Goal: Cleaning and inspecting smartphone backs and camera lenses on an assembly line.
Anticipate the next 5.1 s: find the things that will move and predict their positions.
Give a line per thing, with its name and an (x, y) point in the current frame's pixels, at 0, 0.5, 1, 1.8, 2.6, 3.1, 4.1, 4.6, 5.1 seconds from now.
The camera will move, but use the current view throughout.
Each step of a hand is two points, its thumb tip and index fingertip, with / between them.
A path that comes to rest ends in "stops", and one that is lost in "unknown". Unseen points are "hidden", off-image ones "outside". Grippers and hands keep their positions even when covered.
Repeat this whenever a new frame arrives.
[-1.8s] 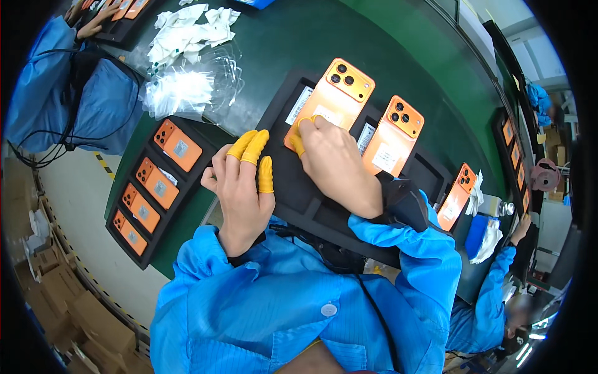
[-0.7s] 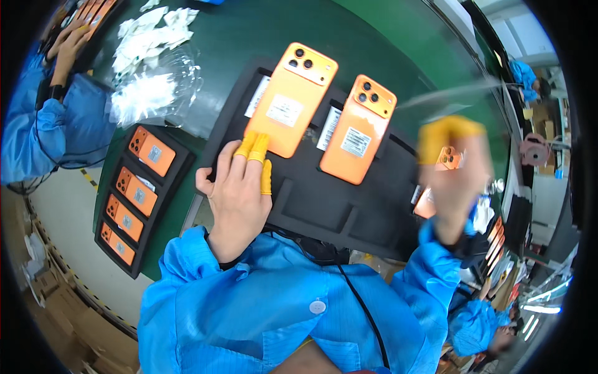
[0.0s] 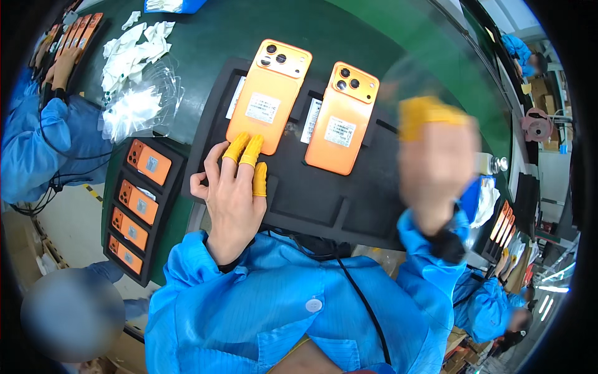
clear plastic protective film: (420, 82) (323, 113) (324, 113) (416, 144) (419, 142) (478, 303) hidden hidden hidden
folded white cleaning wipe: hidden hidden hidden hidden hidden hidden hidden (487, 194) (405, 188)
left hand: (251, 175)/(249, 149) (258, 174)/(255, 157) (306, 197)/(310, 178) (355, 238)/(372, 222) (384, 218)/(397, 197) (371, 236)/(389, 210) (318, 231)/(341, 214) (300, 230)/(318, 215) (391, 207)/(398, 181)
right hand: (422, 132)/(424, 109) (311, 172)/(315, 157) (327, 149)/(325, 144) (398, 199)/(412, 193) (429, 180)/(424, 177) (460, 301)/(462, 314) (454, 255)/(463, 254) (485, 200)/(490, 199) (416, 178)/(406, 168)

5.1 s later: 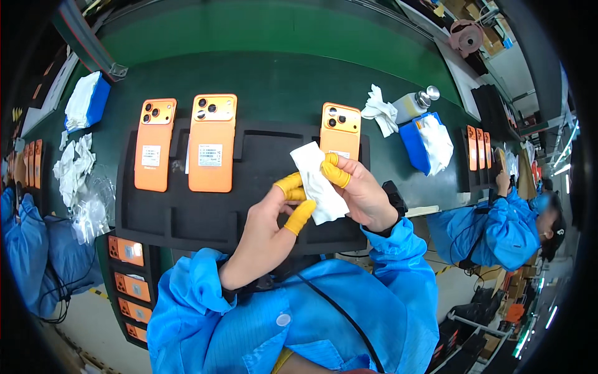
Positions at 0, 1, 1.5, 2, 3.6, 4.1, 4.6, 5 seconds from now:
folded white cleaning wipe: (319, 183) (319, 209) (339, 174) (414, 87) (309, 140) (327, 118) (321, 155) (310, 142)
left hand: (310, 209)/(306, 181) (299, 187)/(320, 187) (320, 215)/(322, 187) (297, 269)/(306, 259) (301, 244)/(308, 229) (297, 247)/(306, 233) (298, 243)/(304, 232) (297, 242)/(304, 231)
right hand: (326, 168)/(313, 163) (343, 230)/(334, 220) (354, 168)/(349, 158) (424, 104)/(423, 93) (338, 140)/(335, 128) (343, 141)/(343, 127) (340, 169)/(341, 157) (332, 150)/(334, 146)

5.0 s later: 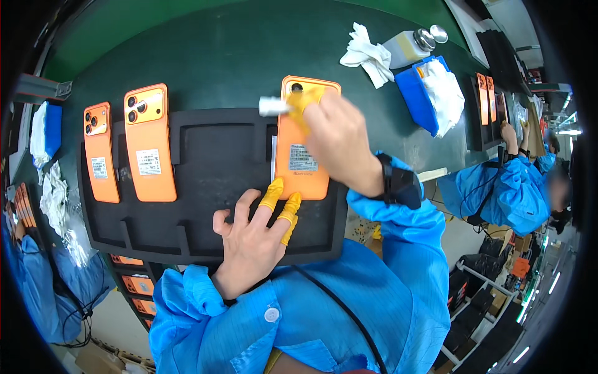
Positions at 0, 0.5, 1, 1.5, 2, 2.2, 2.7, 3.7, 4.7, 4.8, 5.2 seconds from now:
folded white cleaning wipe: (275, 107) (290, 169) (306, 133) (275, 125) (307, 211) (299, 190) (152, 100) (170, 93) (175, 96) (178, 94) (153, 102)
left hand: (280, 225)/(286, 213) (281, 224)/(282, 218) (280, 223)/(278, 215) (283, 223)/(278, 219) (246, 262)/(240, 240) (247, 261)/(246, 245) (225, 224)/(210, 214) (225, 231)/(216, 229) (219, 227)/(211, 223) stops
right hand: (306, 112)/(307, 108) (315, 171)/(316, 167) (334, 148)/(329, 140) (310, 130)/(303, 126) (332, 207)/(330, 204) (325, 190)/(323, 185) (176, 99)/(165, 90) (196, 98)/(178, 89) (200, 101)/(182, 91) (202, 98)/(186, 85) (179, 103)/(161, 97)

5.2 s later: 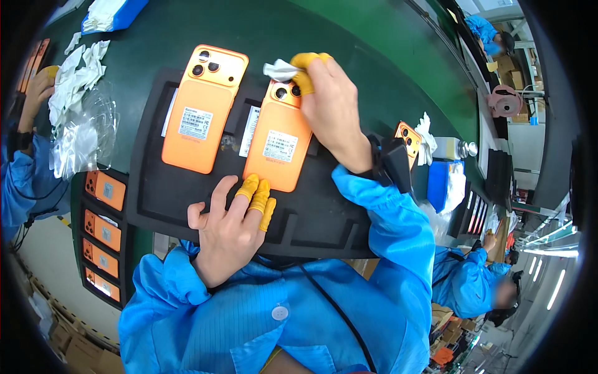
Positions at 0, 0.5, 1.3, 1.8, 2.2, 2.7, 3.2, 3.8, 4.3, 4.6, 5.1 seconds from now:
folded white cleaning wipe: (281, 70) (288, 110) (245, 194) (291, 172) (281, 190) (317, 89) (206, 96) (216, 88) (234, 64) (226, 54) (232, 76)
left hand: (258, 213)/(255, 206) (255, 214)/(254, 202) (255, 220)/(250, 215) (261, 212)/(252, 200) (259, 212)/(250, 201) (218, 202)/(201, 224) (229, 212)/(216, 203) (230, 207)/(217, 205) (227, 207)/(217, 208) stops
right hand: (301, 89)/(297, 74) (303, 126)/(307, 118) (273, 194)/(262, 187) (306, 181)/(306, 168) (304, 192)/(303, 184) (332, 103)/(336, 89) (235, 102)/(225, 89) (241, 82)/(237, 71) (256, 80)/(252, 67) (258, 73)/(247, 57) (250, 77)/(252, 67)

